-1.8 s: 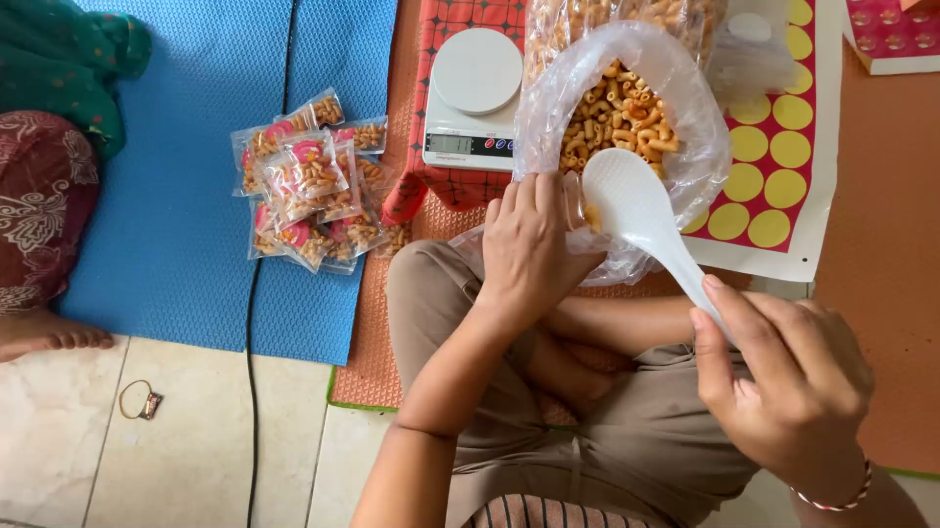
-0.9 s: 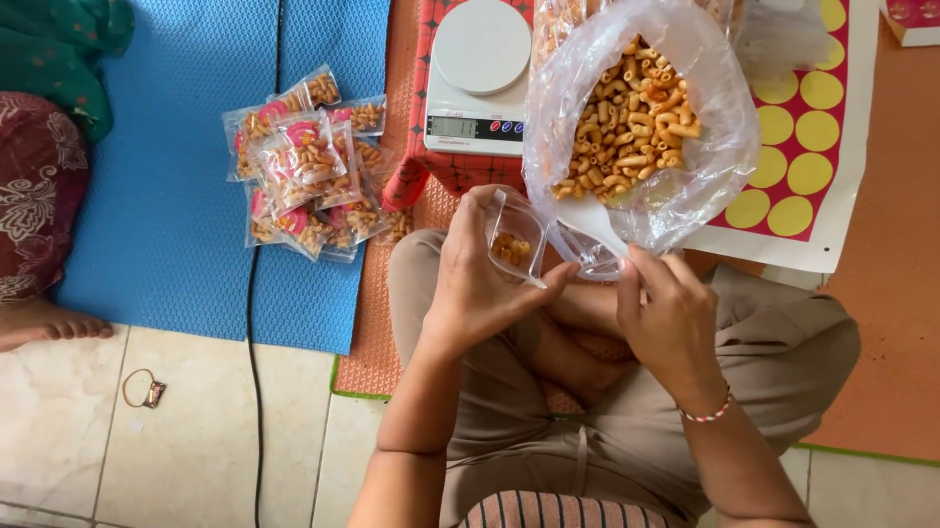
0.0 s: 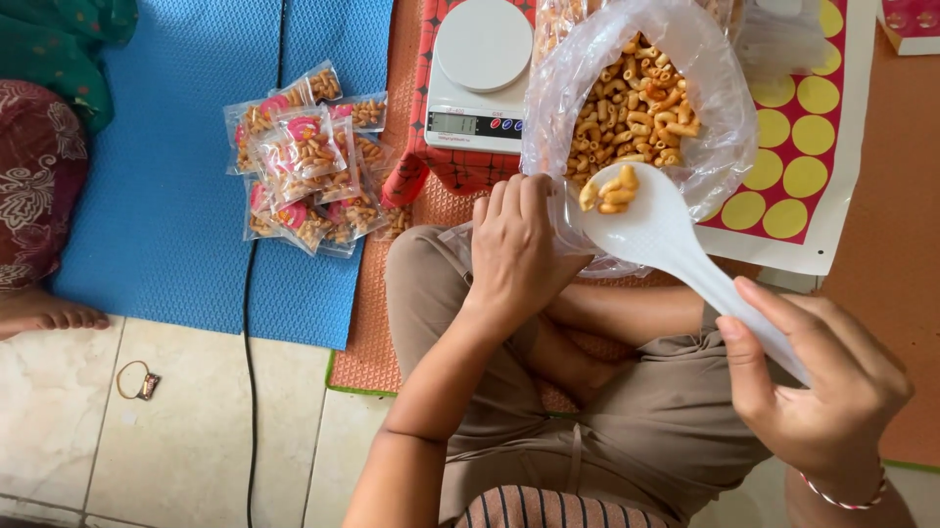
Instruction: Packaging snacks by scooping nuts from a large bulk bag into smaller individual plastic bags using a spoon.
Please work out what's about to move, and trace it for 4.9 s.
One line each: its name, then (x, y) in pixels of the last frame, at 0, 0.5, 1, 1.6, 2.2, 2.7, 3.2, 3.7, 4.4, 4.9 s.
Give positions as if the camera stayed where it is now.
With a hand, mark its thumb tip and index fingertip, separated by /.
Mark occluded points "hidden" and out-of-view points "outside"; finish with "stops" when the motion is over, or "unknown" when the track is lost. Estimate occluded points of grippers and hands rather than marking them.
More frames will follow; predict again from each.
white plastic spoon: (679, 249) (662, 246) (684, 242) (632, 246) (626, 256) (605, 241) (634, 244) (633, 246) (672, 225) (636, 232)
small clear pouch with pink label: (566, 220) (575, 222) (533, 250) (485, 282) (563, 290) (568, 284) (554, 274) (556, 264) (569, 228) (538, 233)
left hand: (589, 239)/(549, 183) (593, 251)/(554, 178) (602, 289)/(552, 216) (545, 322)/(481, 235) (576, 307)/(559, 253) (585, 329)/(555, 257) (590, 318)/(563, 230) (597, 298)/(561, 215) (581, 255)/(555, 183) (561, 262)/(527, 196)
right hand: (734, 317)/(747, 285) (738, 318)/(731, 300) (611, 299)/(608, 299) (641, 304)/(619, 312) (652, 296)/(645, 266) (610, 268)/(610, 258) (646, 290)/(661, 263) (650, 285)/(662, 264) (700, 269)/(712, 244) (652, 265)/(667, 239)

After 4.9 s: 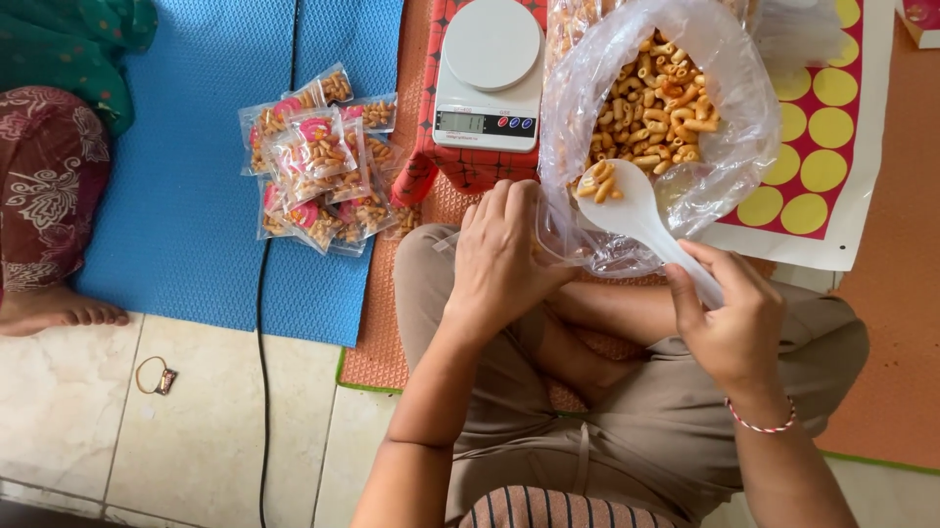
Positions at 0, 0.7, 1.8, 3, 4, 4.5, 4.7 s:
white plastic spoon: (651, 232) (753, 234) (626, 241) (706, 253) (644, 237) (688, 244) (727, 247)
small clear pouch with pink label: (551, 232) (631, 218) (554, 214) (602, 222) (576, 220) (582, 216) (596, 214)
left hand: (574, 261)/(540, 195) (656, 240)/(623, 161) (602, 244)/(563, 167) (617, 255)/(591, 183) (609, 254)/(572, 188) (605, 247)/(572, 179) (623, 242)/(579, 171)
right hand: (667, 265)/(683, 238) (828, 289)/(829, 239) (639, 261)/(648, 249) (773, 316)/(776, 287) (653, 258)/(662, 252) (706, 288)/(727, 263) (755, 311)/(782, 283)

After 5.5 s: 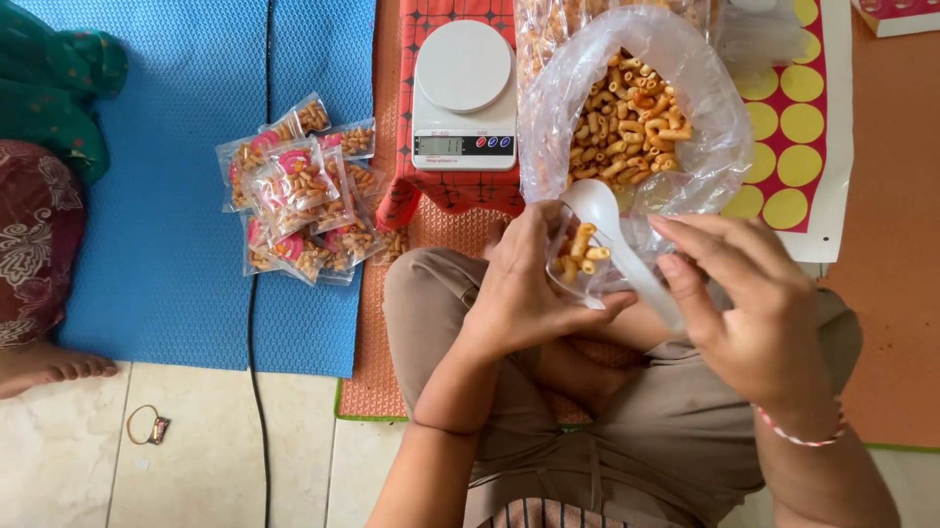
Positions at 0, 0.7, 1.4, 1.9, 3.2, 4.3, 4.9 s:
white plastic spoon: (617, 246) (617, 246) (630, 236) (619, 233) (690, 242) (601, 233) (601, 233)
small clear pouch with pink label: (580, 254) (572, 265) (538, 257) (535, 244) (571, 237) (597, 282) (610, 290)
left hand: (625, 301)/(562, 209) (609, 288)/(561, 214) (578, 283)/(541, 207) (573, 264)/(531, 199) (613, 251)/(550, 189) (619, 346)/(586, 217) (624, 344)/(612, 264)
right hand: (662, 263)/(661, 219) (636, 266)/(628, 227) (665, 285)/(655, 250) (647, 281)/(647, 247) (745, 314)/(767, 266) (640, 299)/(621, 249) (668, 287)/(644, 276)

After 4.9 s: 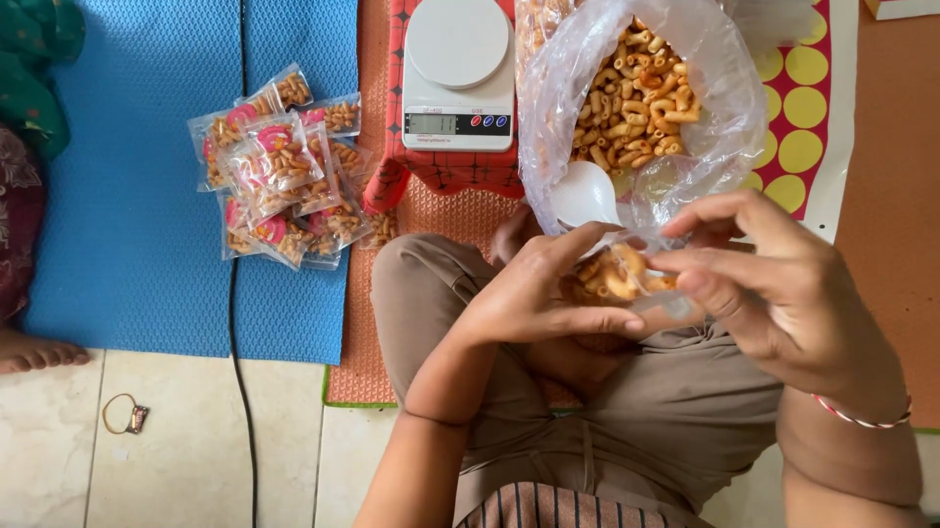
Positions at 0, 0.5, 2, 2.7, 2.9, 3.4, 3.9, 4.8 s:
small clear pouch with pink label: (620, 277) (620, 279) (636, 303) (639, 307) (641, 309) (638, 309) (637, 305) (672, 291)
left hand: (633, 334)/(621, 249) (634, 312)/(628, 256) (645, 286)/(647, 272) (642, 295)/(651, 274) (638, 291)/(648, 279) (634, 286)/(642, 275) (645, 294)/(653, 280) (668, 328)/(681, 259)
right hand: (686, 277)/(656, 263) (678, 303)/(671, 263) (677, 299)/(683, 279) (660, 287)/(667, 278) (664, 290)/(667, 284) (668, 299)/(683, 287) (665, 287)/(679, 286) (690, 366)/(724, 286)

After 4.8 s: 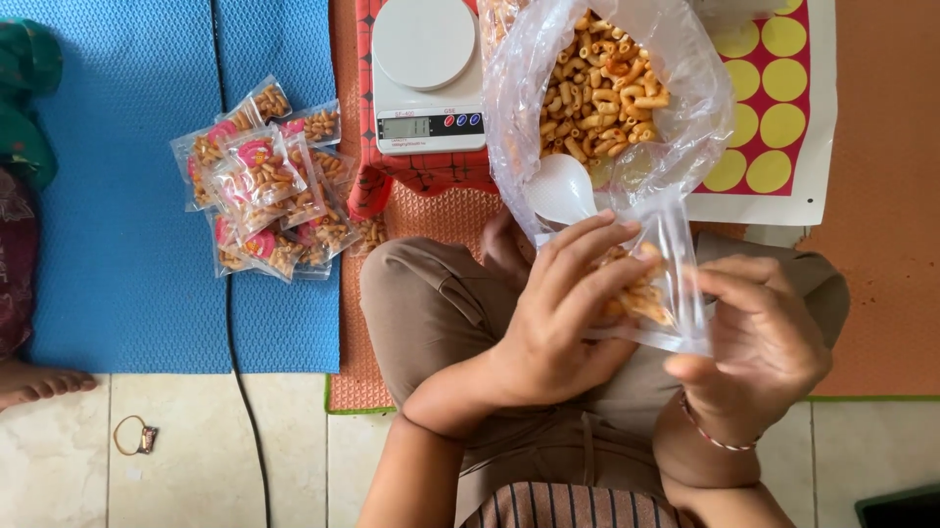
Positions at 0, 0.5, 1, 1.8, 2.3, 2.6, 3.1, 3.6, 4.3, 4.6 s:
small clear pouch with pink label: (639, 286) (619, 301) (602, 279) (407, 15) (414, 33) (414, 33) (414, 33) (410, 34) outside (226, 113)
left hand: (643, 322)/(647, 253) (596, 317)/(632, 271) (605, 286)/(605, 242) (421, 43)/(396, 26) (414, 48)/(349, 26) (407, 120)/(382, 105) (417, 126)/(395, 106) (402, 12)/outside (416, 59)/outside (277, 135)/(218, 99)
right hand: (664, 360)/(695, 276) (681, 282)/(720, 249) (610, 313)/(635, 246) (676, 268)/(699, 213) (699, 250)/(717, 208) (696, 254)/(712, 216) (728, 252)/(728, 234) (735, 253)/(731, 238) (741, 205)/(742, 191) (673, 190)/(688, 141)

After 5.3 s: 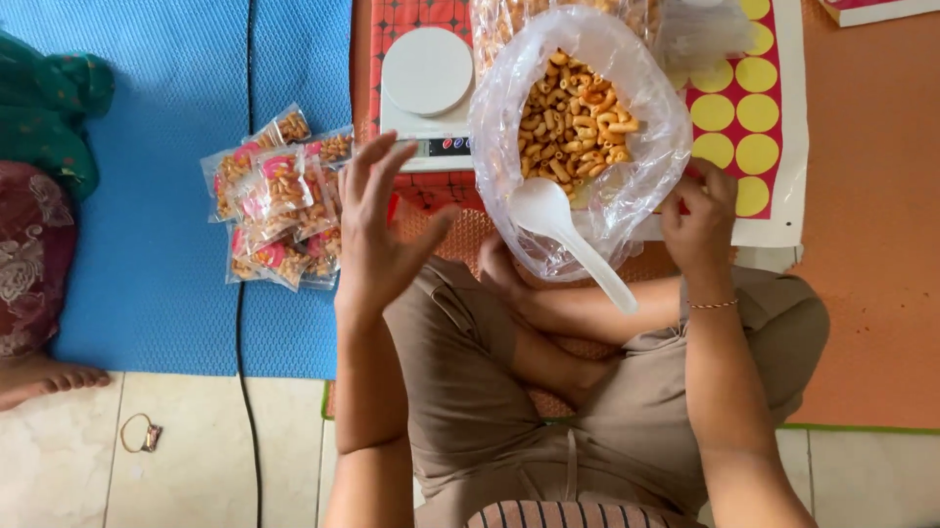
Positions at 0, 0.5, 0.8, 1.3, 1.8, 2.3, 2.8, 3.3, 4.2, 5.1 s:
small clear pouch with pink label: hidden hidden (711, 167) (572, 350) (564, 334) (559, 371) (559, 353) (541, 348) (525, 401) (540, 401)
left hand: (457, 206)/(416, 141) (547, 378)/(536, 321) (556, 379)/(550, 327) (602, 383)/(462, 330) (605, 363)/(536, 265) (564, 395)/(603, 297) (555, 369)/(591, 292) (584, 384)/(543, 298) (551, 460)/(563, 351) (556, 491)/(551, 371)
right hand: (665, 187)/(664, 174) (637, 187)/(665, 162) (713, 166)/(719, 148) (655, 325)/(650, 309) (562, 390)/(579, 335) (574, 378)/(579, 347) (571, 355)/(579, 357) (576, 342)/(581, 340) (556, 426)/(531, 411) (554, 420)/(529, 407)

